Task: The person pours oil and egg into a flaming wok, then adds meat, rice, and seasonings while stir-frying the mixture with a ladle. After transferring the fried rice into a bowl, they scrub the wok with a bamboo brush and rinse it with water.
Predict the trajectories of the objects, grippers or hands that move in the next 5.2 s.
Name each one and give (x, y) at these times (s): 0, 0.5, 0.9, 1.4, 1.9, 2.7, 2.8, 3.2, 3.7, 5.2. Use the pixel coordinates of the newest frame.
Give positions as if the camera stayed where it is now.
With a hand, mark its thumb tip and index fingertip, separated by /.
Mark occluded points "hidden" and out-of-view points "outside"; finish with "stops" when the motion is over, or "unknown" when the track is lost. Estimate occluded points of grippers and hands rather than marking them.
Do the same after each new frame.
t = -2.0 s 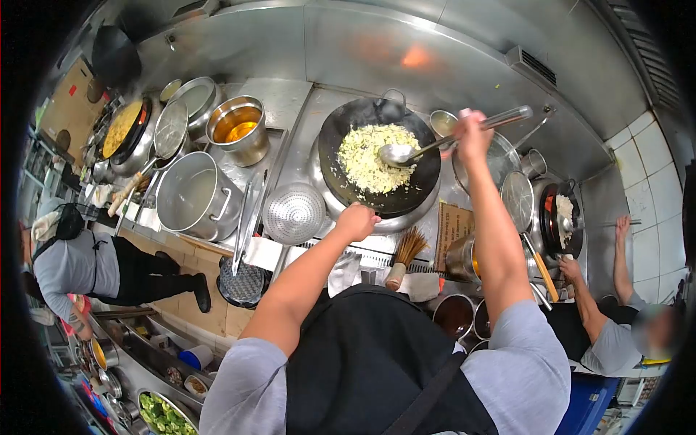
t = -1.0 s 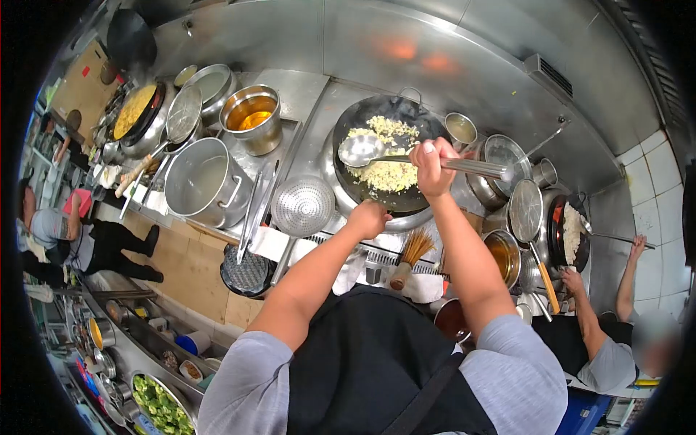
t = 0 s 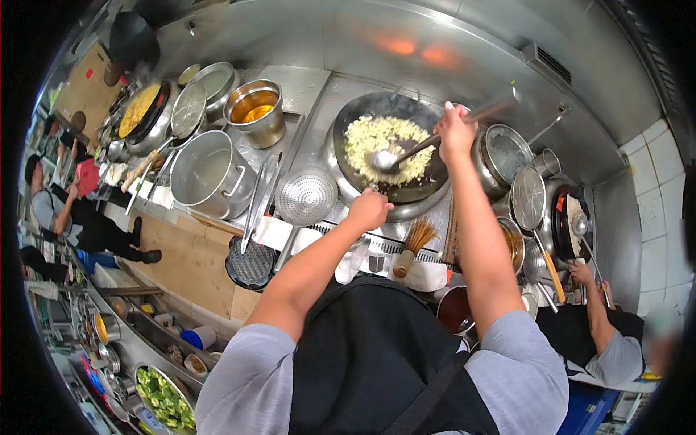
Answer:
black wok: (391, 148) (387, 172) (390, 160) (387, 165) (387, 158) (393, 142) (393, 144) (396, 144) (397, 145) (391, 162)
long steel ladle: (426, 142) (446, 118) (439, 122) (439, 125) (433, 139) (418, 202) (423, 199) (416, 150) (452, 212) (426, 200)
left hand: (392, 205)/(382, 209) (379, 253)/(368, 256) (385, 235)/(373, 238) (379, 248)/(366, 251) (382, 235)/(369, 238) (392, 203)/(382, 207) (392, 203)/(382, 207) (391, 203)/(381, 207) (393, 205)/(381, 207) (386, 224)/(378, 226)
right hand: (447, 102)/(452, 118) (456, 68)/(462, 88) (438, 90)/(443, 108) (459, 83)/(461, 101) (446, 95)/(450, 113) (442, 237)/(428, 226) (448, 233)/(434, 217) (427, 199)/(433, 175) (458, 282)/(462, 254) (439, 287)/(442, 254)

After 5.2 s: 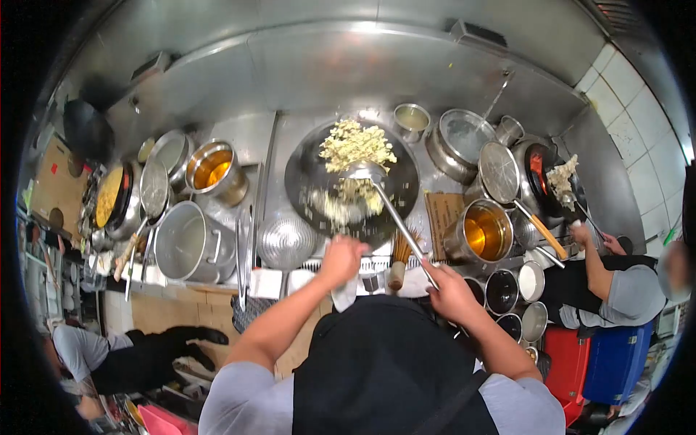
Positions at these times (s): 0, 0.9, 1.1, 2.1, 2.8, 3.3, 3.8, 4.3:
black wok: (351, 186) (352, 170) (352, 169) (354, 169) (349, 191) (354, 181) (351, 169) (348, 169)
long steel ladle: (393, 213) (393, 217) (393, 229) (383, 229) (401, 236) (390, 214) (392, 179) (372, 149)
left hand: (364, 246)/(358, 250) (364, 231)/(353, 231) (363, 232)/(353, 231) (364, 229)/(353, 231) (369, 267)/(357, 270) (369, 253)/(359, 258) (365, 225)/(356, 230) (365, 227)/(356, 232)
right hand: (431, 291)/(424, 259) (407, 263)/(404, 239) (414, 278)/(411, 251) (410, 276)/(402, 250) (428, 300)/(423, 268) (412, 262)/(408, 235) (436, 195)/(424, 173) (388, 116)/(392, 131)

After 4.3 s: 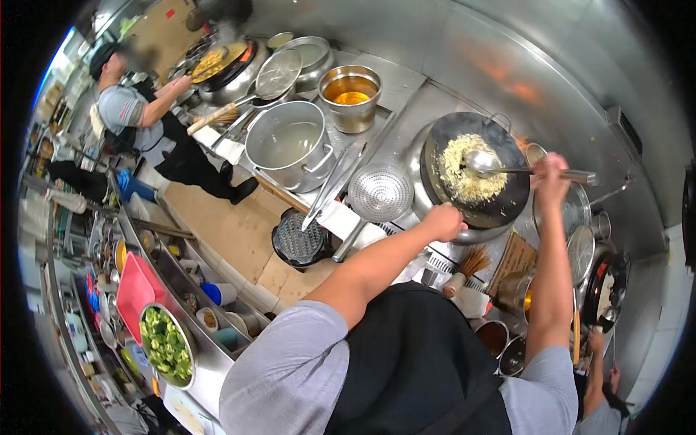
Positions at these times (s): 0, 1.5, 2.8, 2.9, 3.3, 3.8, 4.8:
black wok: (476, 170) (475, 199) (478, 168) (478, 168) (478, 168) (478, 168) (481, 173)
long steel ladle: (520, 170) (552, 184) (508, 189) (503, 198) (486, 213) (476, 199) (482, 273)
white cloth: (411, 271) (411, 271) (411, 271) (414, 264) (416, 263) (414, 213) (447, 225)
left hand: (465, 227)/(453, 227) (468, 252)/(453, 251) (442, 243)/(432, 209) (418, 262)/(409, 228) (420, 269)/(422, 248) (402, 202)/(420, 212) (455, 211)/(455, 217)
right hand: (549, 153)/(543, 167) (583, 124)/(583, 146) (513, 190)/(513, 202) (501, 214)/(504, 223) (494, 249)/(484, 234) (473, 242)/(482, 216) (465, 324)/(482, 297)

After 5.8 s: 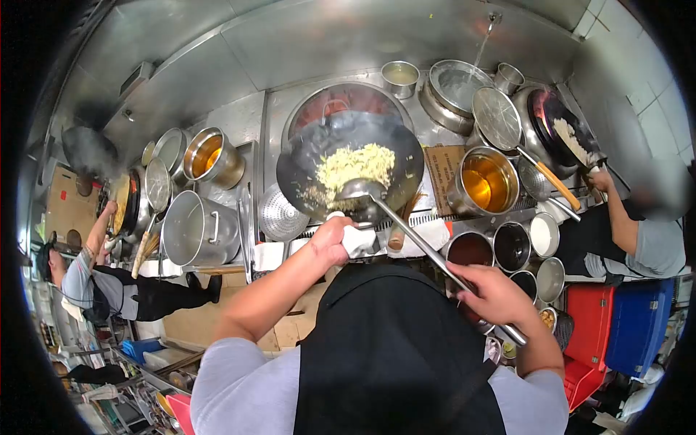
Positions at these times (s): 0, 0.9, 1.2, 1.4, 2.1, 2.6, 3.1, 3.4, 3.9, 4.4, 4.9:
black wok: (349, 169) (341, 147) (342, 164) (322, 170) (331, 160) (346, 135) (340, 155) (348, 250) (344, 396) (347, 378) (353, 378)
long steel ladle: (419, 241) (437, 168) (350, 226) (330, 235) (339, 188) (361, 293) outside outside outside (307, 407) (274, 418)
white cloth: (358, 240) (316, 233) (312, 241) (291, 241) (299, 235) (317, 198) (300, 224) (258, 305) (256, 379) (308, 377) (291, 364)
left hand: (355, 219)/(366, 220) (326, 220)/(337, 217) (324, 231)/(331, 227) (300, 231)/(315, 235) (310, 228)/(318, 226) (323, 181)/(334, 189) (307, 198)/(319, 203) (267, 275)/(279, 277) (271, 368)/(280, 369) (326, 370)/(325, 374) (305, 360)/(309, 362)
right hand: (462, 295)/(449, 261) (426, 248)/(445, 216) (363, 256)/(360, 240) (352, 274)/(347, 255) (354, 217)/(346, 210) (356, 357)/(354, 329) outside outside outside (267, 411)/(287, 416) (235, 430)/(258, 432)

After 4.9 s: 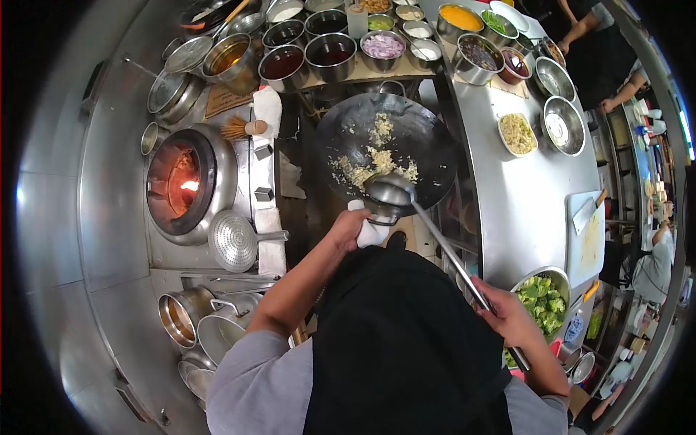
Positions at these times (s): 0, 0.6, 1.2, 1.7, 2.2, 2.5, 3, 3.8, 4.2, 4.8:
black wok: (385, 154) (397, 163) (396, 170) (389, 159) (387, 161) (391, 163) (372, 193) (184, 178) (176, 184) (178, 184)
long steel ladle: (446, 249) (433, 241) (454, 222) (454, 209) (496, 213) (416, 211) (538, 219) (519, 130) (342, 50) (150, 102)
white cloth: (370, 228) (375, 239) (369, 244) (391, 199) (370, 242) (379, 239) (354, 254) (212, 197) (215, 186) (245, 191)
left hand: (370, 216)/(376, 213) (376, 227)/(381, 225) (375, 232)/(382, 229) (388, 186)/(401, 193) (371, 227)/(378, 225) (380, 225)/(379, 224) (363, 238)/(378, 237) (198, 194)/(206, 183) (201, 182)/(206, 174) (233, 187)/(230, 189)
right hand: (479, 314)/(474, 275) (456, 291)/(453, 258) (467, 265)/(465, 232) (454, 256)/(460, 225) (488, 268)/(501, 238) (432, 246)/(426, 223) (524, 287)/(536, 252) (494, 198)/(515, 170) (374, 117)/(375, 83) (185, 97)/(168, 92)

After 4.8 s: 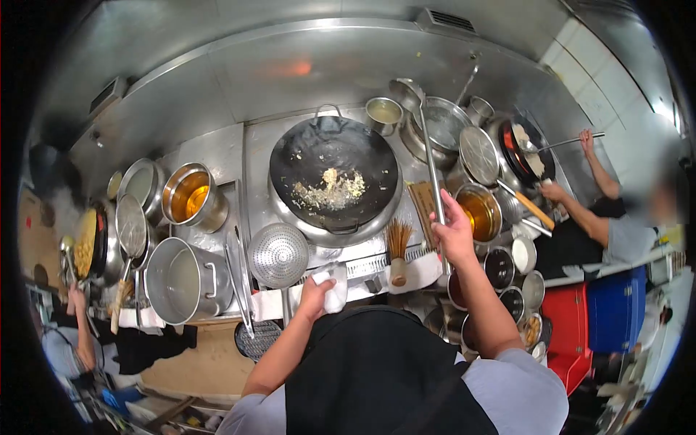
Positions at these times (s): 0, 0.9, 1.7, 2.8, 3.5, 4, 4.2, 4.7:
long steel ladle: (431, 165) (431, 118) (465, 183) (459, 127) (471, 173) (377, 209) (403, 158) (461, 138)
white cloth: (332, 287) (348, 291) stops
left hand: (334, 281)/(331, 270) (354, 287)/(331, 267) (365, 267)/(363, 241) (317, 306)/(313, 300) (369, 232)/(358, 237) (379, 280)/(371, 267) (347, 293)/(340, 284) (356, 282)/(352, 272)
right hand: (433, 226)/(442, 191) (430, 146)/(435, 130) (501, 208)/(492, 205) (453, 147)/(457, 131) (510, 200)/(495, 191) (404, 247)/(396, 226) (413, 221)/(416, 195) (464, 138)/(461, 138)

